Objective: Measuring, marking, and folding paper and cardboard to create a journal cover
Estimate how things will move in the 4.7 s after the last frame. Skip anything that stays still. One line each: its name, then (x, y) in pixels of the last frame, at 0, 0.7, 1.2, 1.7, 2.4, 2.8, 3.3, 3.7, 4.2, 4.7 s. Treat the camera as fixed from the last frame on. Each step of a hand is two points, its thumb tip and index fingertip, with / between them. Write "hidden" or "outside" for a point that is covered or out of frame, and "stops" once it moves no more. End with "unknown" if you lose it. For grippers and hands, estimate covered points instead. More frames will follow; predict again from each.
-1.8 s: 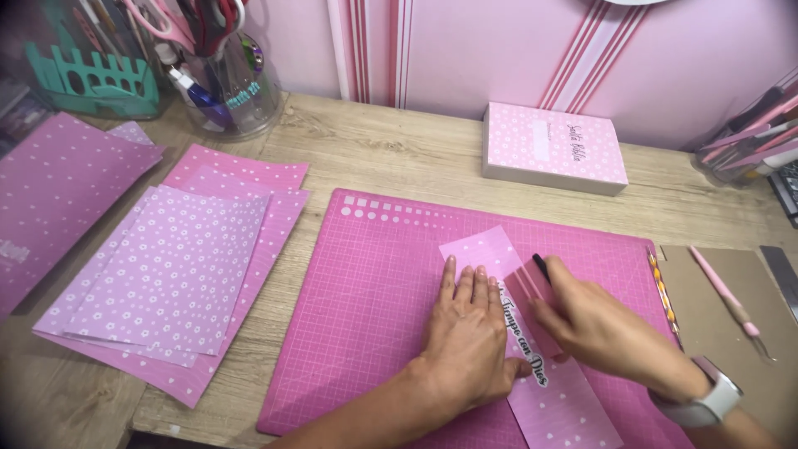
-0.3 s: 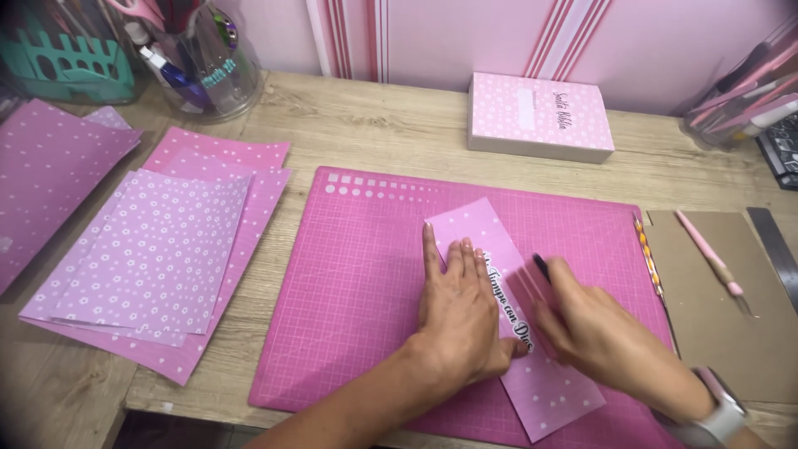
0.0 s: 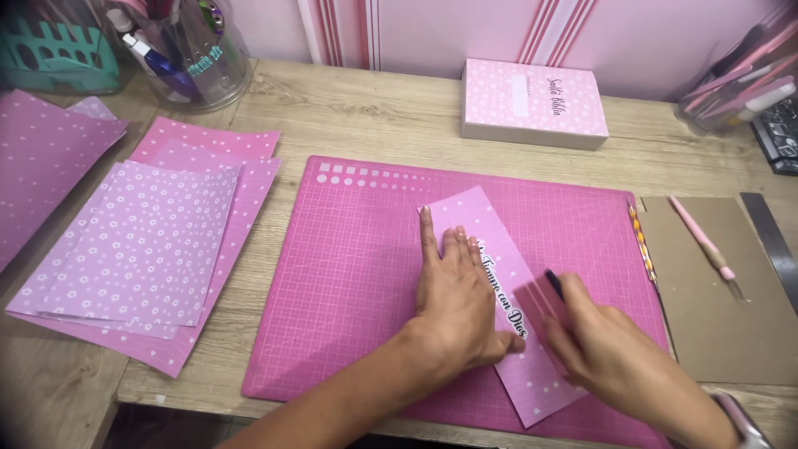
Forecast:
pink squeegee with black edge: (545, 312) (559, 347) (520, 267) (484, 208) (567, 360) (512, 252) (489, 205) (613, 252) (609, 263) (609, 263)
left hand: (524, 343)/(475, 247) (532, 362)/(477, 250) (531, 357)/(481, 247) (528, 357)/(479, 252) (533, 360)/(478, 250) (529, 357)/(481, 250) (527, 356)/(476, 239) (509, 327)/(493, 245) (479, 293)/(477, 217) (482, 263)/(516, 194)
right hand: (545, 332)/(557, 315) (560, 365)/(565, 323) (516, 277)/(528, 271) (482, 213)/(495, 204) (570, 379)/(579, 335) (506, 263)/(512, 249) (489, 206)/(498, 179) (600, 261)/(633, 200) (548, 410)/(552, 353) (550, 387)/(576, 313)

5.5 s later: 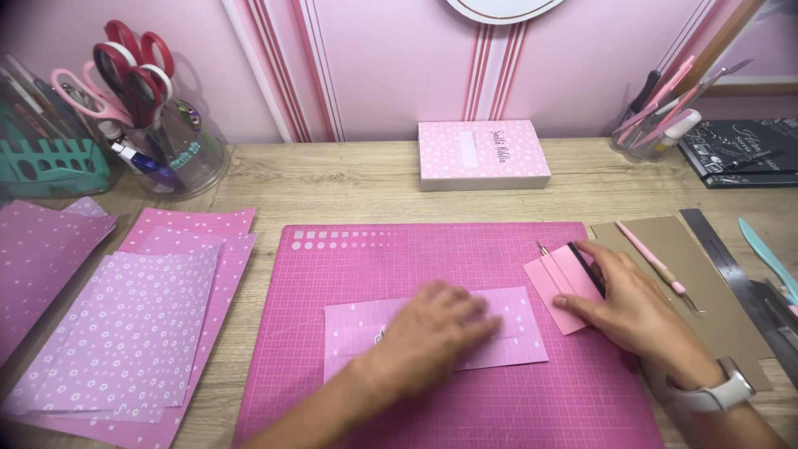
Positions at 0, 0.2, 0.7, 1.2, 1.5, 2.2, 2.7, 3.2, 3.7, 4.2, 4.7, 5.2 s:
pink lettered paper strip with white backing: (434, 333) (433, 334) (428, 334) (425, 335) (425, 331) (425, 318) (433, 347) (437, 338) (435, 339) (435, 338) (442, 347) (449, 350)
pink squeegee with black edge: (567, 287) (565, 298) (523, 318) (517, 315) (518, 307) (597, 323) (571, 325) (527, 297) (516, 291) (514, 293) (626, 320) (633, 346)
left hand: (469, 331)/(498, 319) (492, 342)/(513, 324) (484, 340)/(498, 329) (484, 342)/(495, 331) (473, 344)/(496, 327) (359, 335)/(400, 303) (470, 368)/(466, 378) (467, 355)/(489, 324) (464, 355)/(492, 324) (463, 356)/(491, 324) (459, 363)/(450, 289) (451, 349)/(457, 312)
right hand: (557, 301)/(578, 241) (557, 312)/(569, 255) (516, 332)/(535, 262) (509, 330)/(527, 260) (513, 320)/(533, 252) (589, 327)/(611, 281) (562, 337)/(594, 258) (527, 315)/(530, 253) (517, 312)/(515, 250) (517, 317)/(512, 257) (618, 327)/(662, 262) (617, 347)/(628, 305)

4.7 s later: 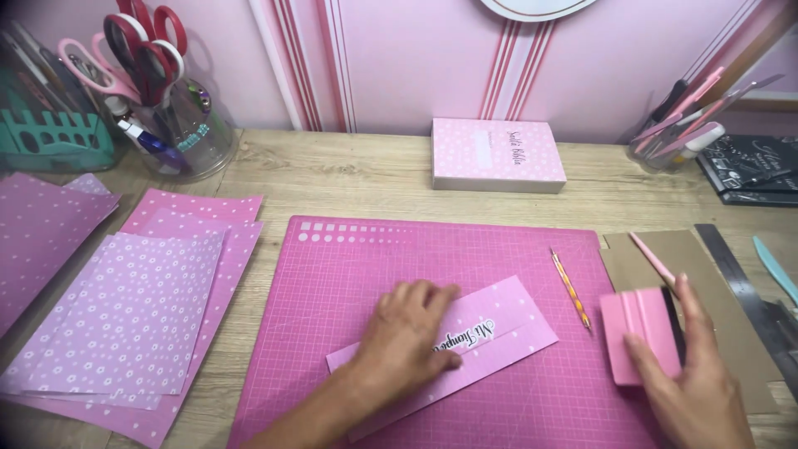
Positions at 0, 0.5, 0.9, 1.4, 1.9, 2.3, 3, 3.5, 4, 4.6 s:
pink lettered paper strip with white backing: (446, 349) (456, 354) (452, 324) (467, 331) (458, 347) (456, 313) (461, 309) (461, 316) (465, 322) (461, 329)
pink squeegee with black edge: (642, 335) (644, 360) stops
left hand: (464, 367)/(458, 291) (458, 353)/(465, 316) (457, 308)/(472, 283) (467, 360)/(482, 354) (485, 386)/(484, 368) (531, 425)/(509, 395) (516, 417)/(501, 396) (468, 321)/(500, 288) (428, 252)/(419, 221) (390, 249)/(400, 228)
right hand: (630, 340)/(679, 277) (625, 360)/(639, 317) (597, 346)/(592, 306) (591, 335)/(571, 298) (556, 355)/(551, 319) (540, 374)/(545, 347) (549, 391)/(545, 355) (537, 399)/(546, 354) (525, 405)/(532, 358) (520, 422)/(521, 373)

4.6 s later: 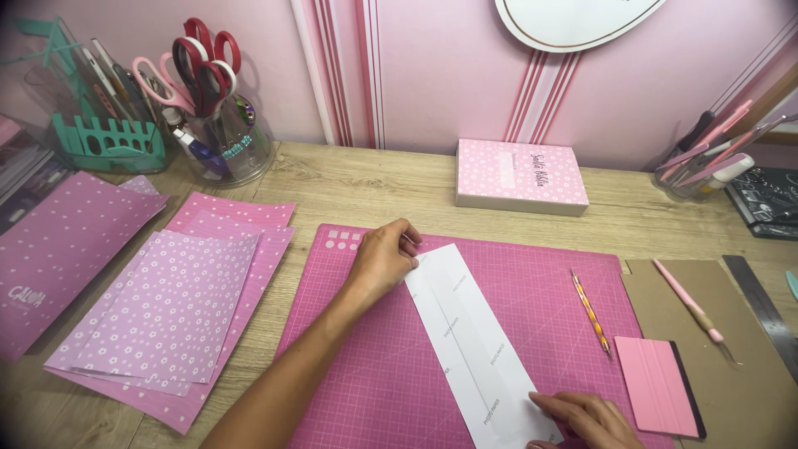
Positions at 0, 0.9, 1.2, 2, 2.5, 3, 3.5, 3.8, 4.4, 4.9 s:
pink lettered paper strip with white backing: (476, 347) (464, 341) (459, 332) (475, 359) (491, 323) (491, 319) (486, 304) (486, 300) stops
left hand: (411, 264)/(421, 245) (438, 256)/(444, 220) (396, 299)/(410, 298) (449, 386)/(459, 365) (477, 389)/(491, 372) (503, 427)/(507, 347) (508, 386)/(514, 339) (511, 379)/(502, 347) (504, 369)/(509, 331) (491, 353)/(503, 329)
right hand: (532, 448)/(535, 397) (483, 436)/(473, 413) (560, 366)/(527, 336) outside/(501, 430) (515, 355)/(510, 321) (519, 436)/(522, 404) (508, 375)/(523, 367) (510, 370)/(517, 359) (501, 428)/(505, 381) (489, 412)/(499, 360)

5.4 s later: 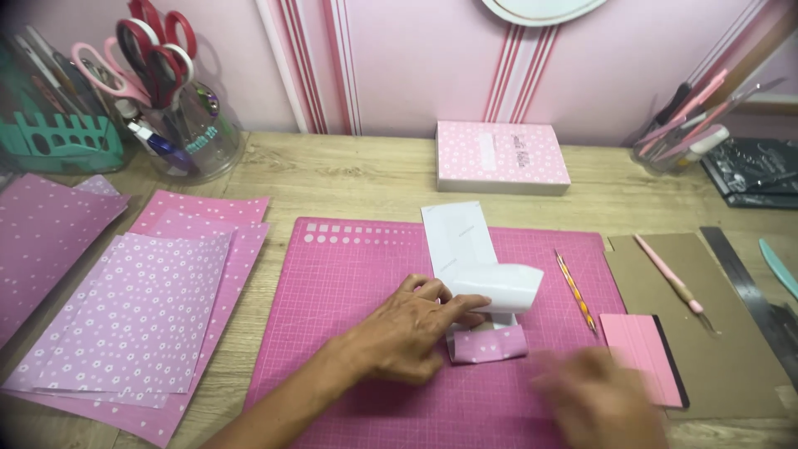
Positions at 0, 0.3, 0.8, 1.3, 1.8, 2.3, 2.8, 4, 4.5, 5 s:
pink lettered paper strip with white backing: (473, 282) (474, 284) (466, 300) stops
pink squeegee with black edge: (645, 357) (644, 359) (563, 382) (546, 364) (566, 382) (557, 372) (546, 355) (549, 358) (568, 346) (554, 378)
orange swirled dotting tool: (576, 292) (576, 292) (544, 284) (528, 264) stops
left hand: (437, 355)/(490, 302) (453, 348)/(500, 302) (469, 382)/(495, 341) (468, 378)/(496, 339) (495, 399)/(512, 358) (494, 399)/(517, 353) (491, 402)/(514, 352) (488, 401)/(513, 352) (490, 410)/(513, 354) (476, 373)/(487, 351)
right hand: (536, 387)/(541, 352) (626, 372)/(690, 330) (556, 404)/(569, 335) (537, 390)/(552, 328) (564, 411)/(578, 347) (557, 398)/(559, 343) (547, 386)/(551, 320) (545, 389)/(553, 318) (557, 375)/(569, 301) (546, 399)/(565, 324)

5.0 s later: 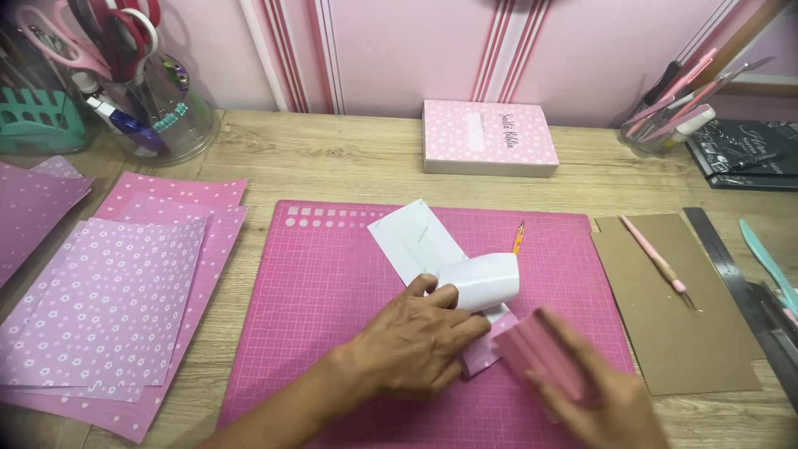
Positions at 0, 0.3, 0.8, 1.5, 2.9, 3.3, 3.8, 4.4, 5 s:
pink lettered paper strip with white backing: (451, 282) (449, 281) (445, 279) (447, 278) (451, 278) (454, 279) (456, 281) (459, 292) (461, 298)
pink squeegee with black edge: (542, 363) (516, 367) (494, 363) (499, 362) (494, 374) (547, 339) (542, 345) (602, 342) (590, 312)
left hand: (465, 359)/(475, 337) (447, 369)/(482, 321) (440, 373)/(479, 310) (447, 370)/(489, 296) (448, 375)/(497, 299) (461, 395)/(470, 366) (471, 388)/(486, 368) (446, 373)/(476, 368) (493, 363)/(501, 306)
right hand: (534, 383)/(553, 308) (512, 393)/(525, 333) (495, 375)/(485, 338) (486, 394)/(509, 319) (486, 407)/(500, 340) (535, 361)/(545, 292) (531, 374)/(545, 297) (590, 350)/(613, 292) (563, 341)/(558, 310)

